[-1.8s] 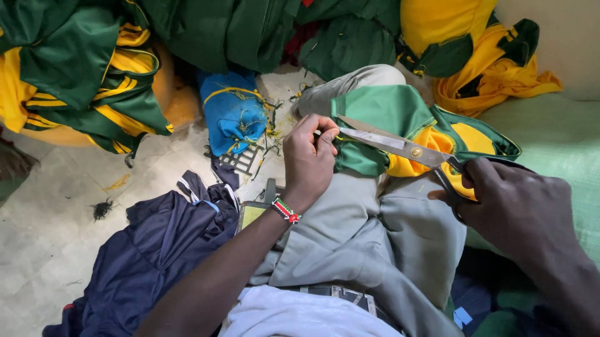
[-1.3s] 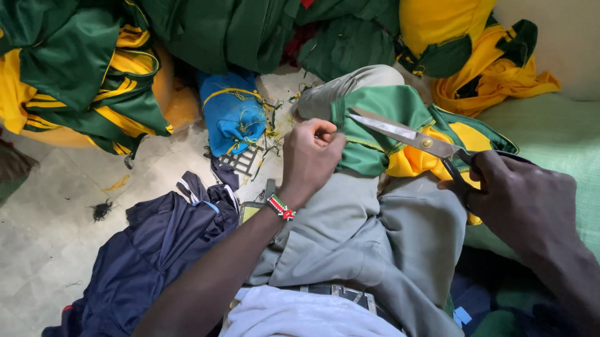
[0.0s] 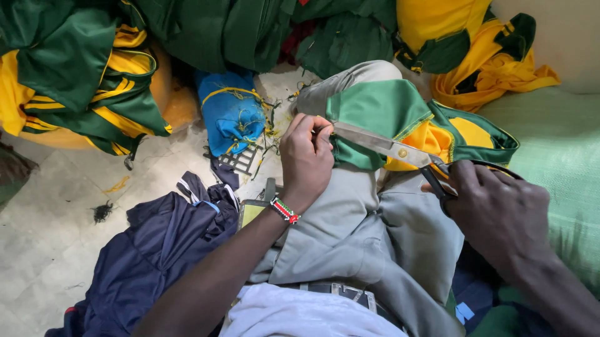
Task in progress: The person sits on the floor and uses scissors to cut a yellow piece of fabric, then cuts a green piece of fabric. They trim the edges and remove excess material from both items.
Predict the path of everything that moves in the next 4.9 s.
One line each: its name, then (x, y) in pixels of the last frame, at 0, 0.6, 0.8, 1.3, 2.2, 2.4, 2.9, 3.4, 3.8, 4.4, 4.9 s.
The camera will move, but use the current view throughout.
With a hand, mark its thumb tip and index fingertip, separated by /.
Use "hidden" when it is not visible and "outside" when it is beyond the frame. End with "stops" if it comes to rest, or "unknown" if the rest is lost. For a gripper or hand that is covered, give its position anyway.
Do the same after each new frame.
large metal scissors with black handles: (403, 154) (419, 154) (410, 149) (426, 146) (405, 148) (425, 136) (423, 159) (417, 158) (399, 154) (413, 126) (403, 115)
left hand: (327, 132)/(330, 131) (320, 129)/(327, 127) (322, 129)/(328, 126) (322, 130)/(328, 125) (327, 136)/(329, 131) (316, 137)/(317, 124) (324, 144)/(326, 144) (321, 141)/(324, 133) (319, 137)/(321, 130) (279, 135)/(282, 132) (317, 121)/(322, 140)
right hand: (433, 184)/(468, 187) (443, 198)/(487, 182) (435, 184)/(478, 177) (445, 192)/(489, 181) (448, 189)/(468, 176) (442, 182)/(484, 174) (446, 206)/(490, 196) (440, 202)/(487, 192) (444, 182)/(465, 172) (446, 178)/(466, 171) (406, 171)/(441, 170)

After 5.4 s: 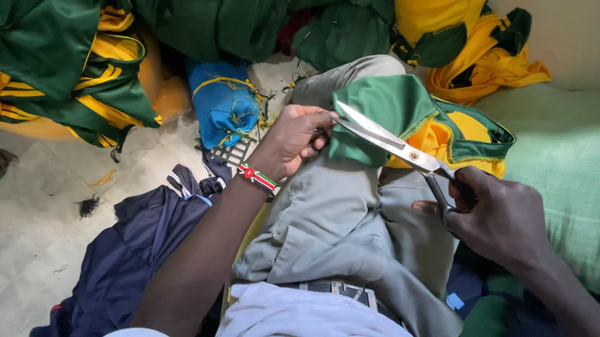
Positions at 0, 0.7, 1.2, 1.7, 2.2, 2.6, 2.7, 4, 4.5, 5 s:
large metal scissors with black handles: (414, 155) (425, 159) (388, 56) (429, 50) (422, 60) (426, 67) (425, 68) (439, 131) (454, 151) (446, 155)
green and yellow jersey: (420, 127) (422, 127) (434, 133) (421, 131) (441, 136) (438, 137) (437, 137) (427, 137) stops
left hand: (331, 119)/(337, 121) (328, 121)/(334, 119) (347, 123)/(352, 113) (351, 102)/(362, 84) (384, 119)/(386, 114) (332, 73)/(307, 96) (343, 76)/(316, 83) (354, 114)/(358, 117) (359, 119)/(357, 123) (357, 120)/(356, 123)
right hand: (454, 211)/(462, 199) (456, 205)/(481, 194) (377, 136)/(393, 131) (404, 122)/(419, 114) (393, 121)/(411, 120) (391, 122)/(410, 124) (390, 123)/(408, 124) (447, 187)/(483, 177) (472, 210)/(509, 201) (460, 205)/(511, 206)

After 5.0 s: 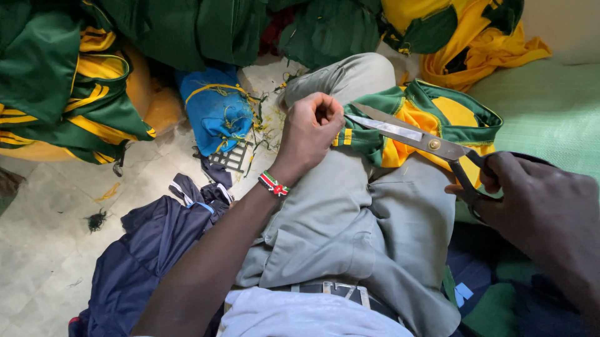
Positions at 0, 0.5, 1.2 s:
large metal scissors with black handles: (434, 144) (414, 139) (418, 136)
right hand: (452, 194)/(504, 191) (455, 174)/(480, 170) (453, 177)/(488, 167)

